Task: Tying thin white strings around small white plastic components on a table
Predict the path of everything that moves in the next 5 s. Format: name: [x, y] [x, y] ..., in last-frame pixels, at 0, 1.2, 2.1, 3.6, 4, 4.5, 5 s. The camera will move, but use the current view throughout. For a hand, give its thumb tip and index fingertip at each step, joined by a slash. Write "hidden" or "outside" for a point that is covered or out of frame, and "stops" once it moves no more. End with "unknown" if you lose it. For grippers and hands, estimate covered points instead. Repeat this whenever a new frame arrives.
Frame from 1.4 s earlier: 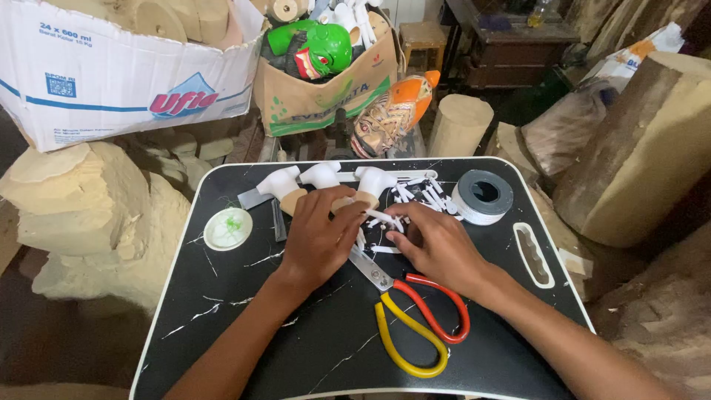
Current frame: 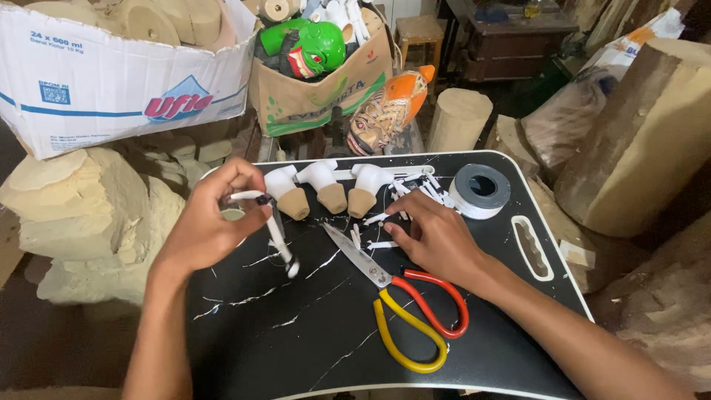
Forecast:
long jointed white puppet arm: [272, 226] [262, 253] stops
white plastic stick segment: hidden hidden [364, 215] [356, 219] [355, 217] stops
left hand: [266, 209]/[262, 189] [371, 248]/[376, 238] [362, 220]/[372, 199] [357, 223]/[367, 208] [353, 222]/[364, 207] [351, 218]/[363, 200] [357, 216]/[361, 206]
right hand: [393, 227]/[389, 213] [416, 207]/[410, 198] [416, 222]/[412, 209] [395, 235]/[389, 230] [395, 225]/[393, 218] [410, 215]/[409, 205] [412, 231]/[413, 215]

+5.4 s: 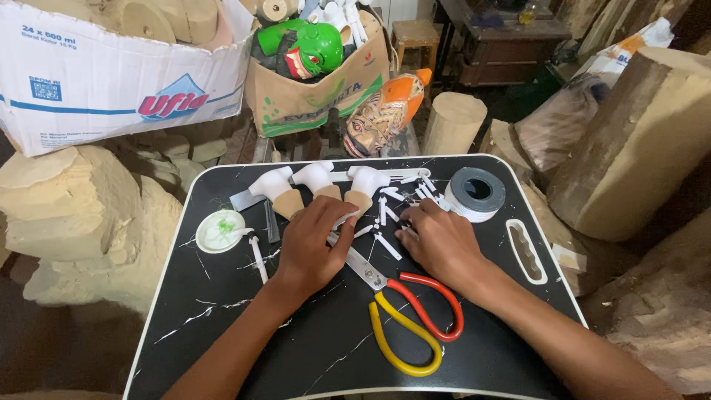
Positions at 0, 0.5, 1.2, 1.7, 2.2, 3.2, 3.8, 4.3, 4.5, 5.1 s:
white plastic stick segment: [345, 219] [345, 218] [350, 223] [348, 225] [352, 228] [353, 228] [350, 229] [350, 229] [345, 226] [329, 209]
short white plastic segment: hidden [404, 221] [377, 221] [374, 219] [374, 214] [376, 219] [373, 222] [373, 221] [368, 215] [362, 179]
left hand: [352, 217]/[358, 207] [354, 216]/[359, 206] [359, 222]/[367, 211] [360, 224]/[363, 215] [363, 226]/[364, 209] [363, 228]/[366, 219] [361, 230]/[360, 225] [360, 228]/[361, 225] [356, 224]/[356, 220] [338, 204]/[335, 202]
right hand: [405, 233]/[405, 221] [402, 225]/[405, 215] [393, 227]/[389, 218] [391, 218]/[390, 215] [395, 213]/[389, 208] [397, 215]/[389, 213] [397, 221]/[387, 218] [394, 221]/[389, 219] [392, 220]/[383, 212] [380, 239]/[382, 231]

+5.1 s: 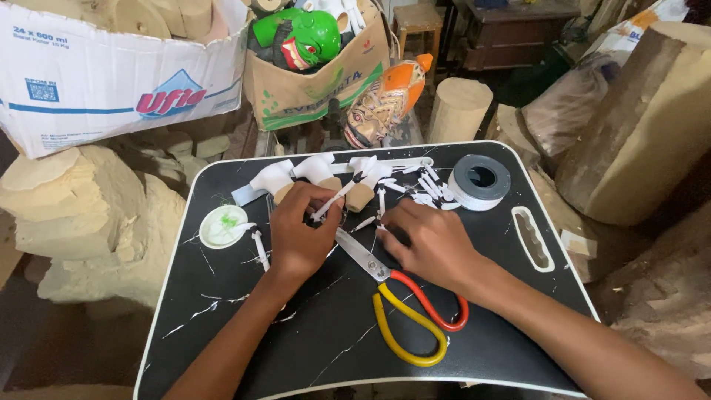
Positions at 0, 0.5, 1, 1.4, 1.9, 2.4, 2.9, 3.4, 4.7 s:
spool of white string: [479, 181] [479, 181] [479, 181] [479, 181] [479, 181] [479, 181] [479, 181] [479, 181] [433, 164]
white plastic stick segment: [329, 203] [329, 205] [331, 204] [331, 205] [331, 205] [331, 205] [331, 206] [329, 203] [343, 223]
short white plastic segment: [361, 171] [363, 172] [363, 171] [364, 172] [364, 172] [364, 172] [366, 175] [363, 172] [364, 215]
left hand: [337, 198]/[335, 196] [339, 199]/[335, 195] [340, 199]/[335, 195] [342, 200]/[337, 197] [341, 201]/[337, 197] [340, 199]/[336, 196] [341, 201]/[337, 199] [338, 198]/[334, 195] [362, 222]/[355, 210]
right hand: [382, 232]/[384, 224] [391, 240]/[393, 232] [395, 236]/[398, 229] [394, 235]/[398, 228] [395, 235]/[399, 230] [372, 259]/[377, 250] [376, 276]/[384, 266] [385, 238]/[383, 232] [424, 201]/[415, 172]

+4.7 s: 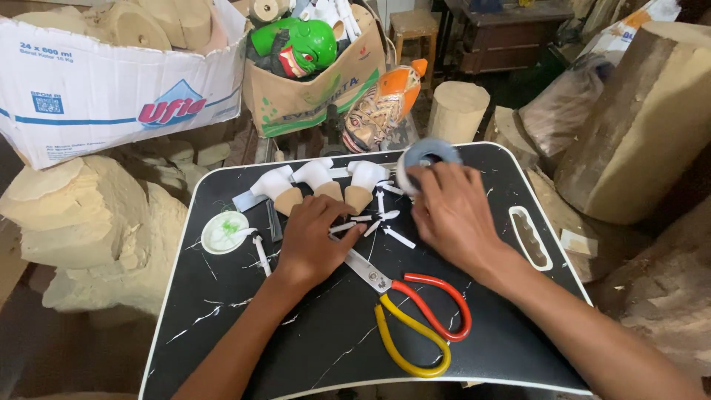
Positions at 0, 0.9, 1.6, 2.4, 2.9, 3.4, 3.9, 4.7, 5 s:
spool of white string: [429, 167] [380, 199] [470, 169] [479, 189] stops
length of thin white string: hidden hidden [382, 201] [379, 223] [387, 198] [379, 207] [373, 210] [369, 222] [370, 228]
left hand: [361, 226]/[354, 213] [351, 214]/[356, 205] [339, 203]/[342, 195] [363, 220]/[368, 219] [354, 214]/[356, 209] [350, 211]/[354, 202] [353, 215]/[357, 211] [361, 220]/[365, 219] [365, 226]/[366, 226]
right hand: [421, 203]/[412, 175] [386, 239]/[384, 219] [452, 193]/[450, 165] [381, 234]/[379, 208] [428, 188]/[423, 192] [420, 194]/[409, 177] [398, 208]/[394, 209] [372, 229]/[371, 222] [375, 231]/[373, 227]

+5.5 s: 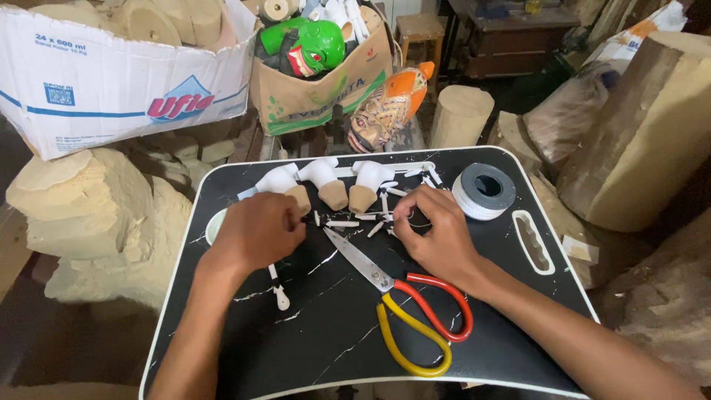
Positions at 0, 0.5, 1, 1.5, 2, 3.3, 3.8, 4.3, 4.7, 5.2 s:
length of thin white string: [387, 213] [386, 213] [385, 214] [384, 214] [370, 230] [376, 224] [379, 225] [376, 227] [390, 233] [369, 226]
left hand: [304, 227]/[290, 229] [279, 254]/[262, 258] [291, 249]/[267, 253] [335, 231]/[327, 238] [360, 218]/[362, 218] [363, 213]/[374, 209] [373, 228]/[376, 223] [373, 229]/[372, 229] [386, 257]/[385, 252] [354, 215]/[371, 208]
right hand: [397, 215]/[397, 217] [397, 213]/[399, 217] [396, 214]/[397, 217] [393, 214]/[395, 217] [374, 235]/[373, 234] [380, 228]/[373, 222] [380, 227]/[373, 222] [383, 226]/[377, 221] [398, 212]/[394, 206] [387, 217]/[383, 213]

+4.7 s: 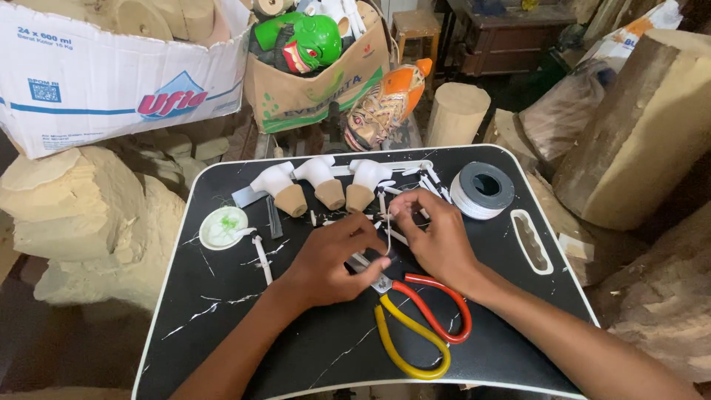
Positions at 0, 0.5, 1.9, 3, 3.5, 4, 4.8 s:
length of thin white string: [389, 233] [367, 226] [359, 243] [374, 244] [390, 258] stops
left hand: [385, 258]/[384, 253] [352, 215]/[369, 208] [366, 219]/[367, 216] [362, 217]/[362, 209] [367, 218]/[368, 212] [369, 222]/[371, 215] [365, 219]/[363, 209]
right hand: [396, 212]/[392, 206] [386, 217]/[381, 213] [377, 233]/[372, 230] [387, 224]/[379, 215] [378, 228]/[373, 218] [378, 230]/[372, 221] [380, 225]/[374, 217]

